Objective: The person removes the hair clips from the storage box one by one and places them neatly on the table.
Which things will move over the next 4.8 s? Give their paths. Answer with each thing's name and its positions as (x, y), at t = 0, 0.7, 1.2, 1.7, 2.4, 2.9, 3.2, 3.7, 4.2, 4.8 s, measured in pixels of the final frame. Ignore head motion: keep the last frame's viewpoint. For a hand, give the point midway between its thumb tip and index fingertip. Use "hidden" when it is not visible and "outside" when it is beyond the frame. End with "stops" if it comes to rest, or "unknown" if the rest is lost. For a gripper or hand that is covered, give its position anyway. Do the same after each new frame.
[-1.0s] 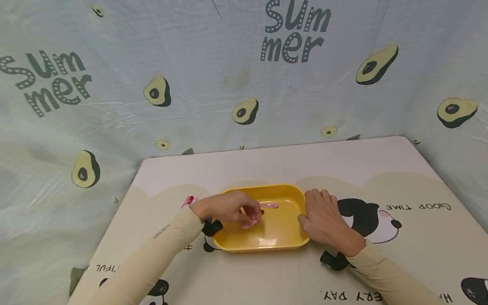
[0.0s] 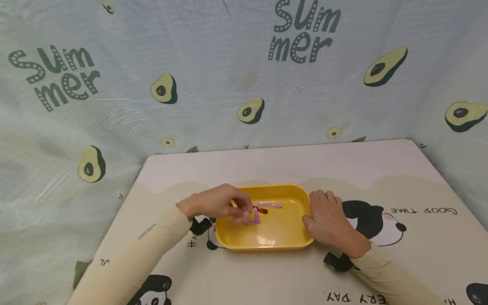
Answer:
pink snap hair clip: (239, 218) (232, 211) (223, 208) (212, 207) (200, 204) (192, 200) (186, 199) (182, 199) stops
left hand: (243, 216) (234, 209) (224, 205) (214, 204) (200, 200) (191, 196) (186, 194) (181, 194) stops

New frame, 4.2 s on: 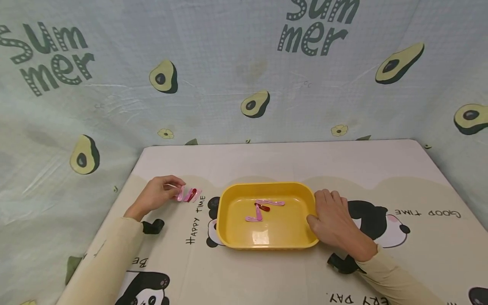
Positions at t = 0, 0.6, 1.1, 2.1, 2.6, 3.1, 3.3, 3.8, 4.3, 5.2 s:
left hand: (179, 188) (181, 187) (183, 188) (180, 186) (179, 184) (188, 182) (193, 182) (209, 188) (222, 191) (244, 199)

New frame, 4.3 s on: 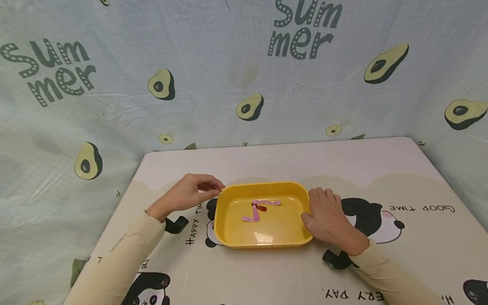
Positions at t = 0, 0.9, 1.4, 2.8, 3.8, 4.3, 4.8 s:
left hand: (218, 192) (240, 199) (250, 202) (264, 208) stops

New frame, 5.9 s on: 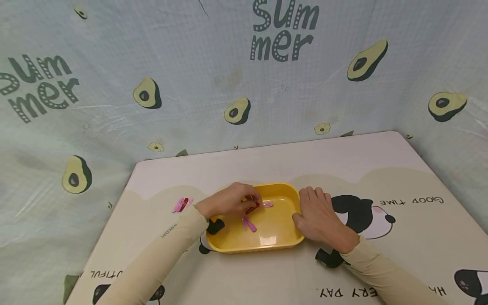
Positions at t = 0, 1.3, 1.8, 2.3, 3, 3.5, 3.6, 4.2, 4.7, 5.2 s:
dark red snap hair clip: (251, 209) (234, 197) (222, 194) (207, 193) (186, 197) (165, 202) (163, 203) (165, 205) (168, 204) (170, 203)
left hand: (255, 206) (236, 192) (223, 190) (208, 188) (186, 192) (165, 197) (163, 197) (164, 200) (167, 199) (169, 199)

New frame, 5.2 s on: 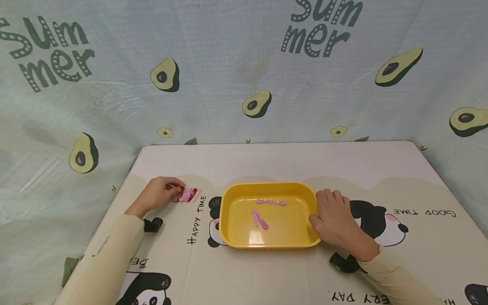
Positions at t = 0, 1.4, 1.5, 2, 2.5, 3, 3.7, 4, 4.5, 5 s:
left hand: (179, 189) (178, 180) (179, 178) (189, 176) (204, 176) (222, 180) (246, 188) (255, 191) (266, 197) (271, 207)

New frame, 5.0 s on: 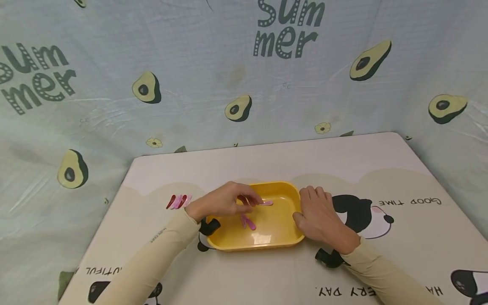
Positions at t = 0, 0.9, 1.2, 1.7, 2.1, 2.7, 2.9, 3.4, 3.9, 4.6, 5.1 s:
left hand: (254, 208) (254, 222) (254, 224) (257, 225) (258, 221) (254, 214) (256, 217) (260, 224) stops

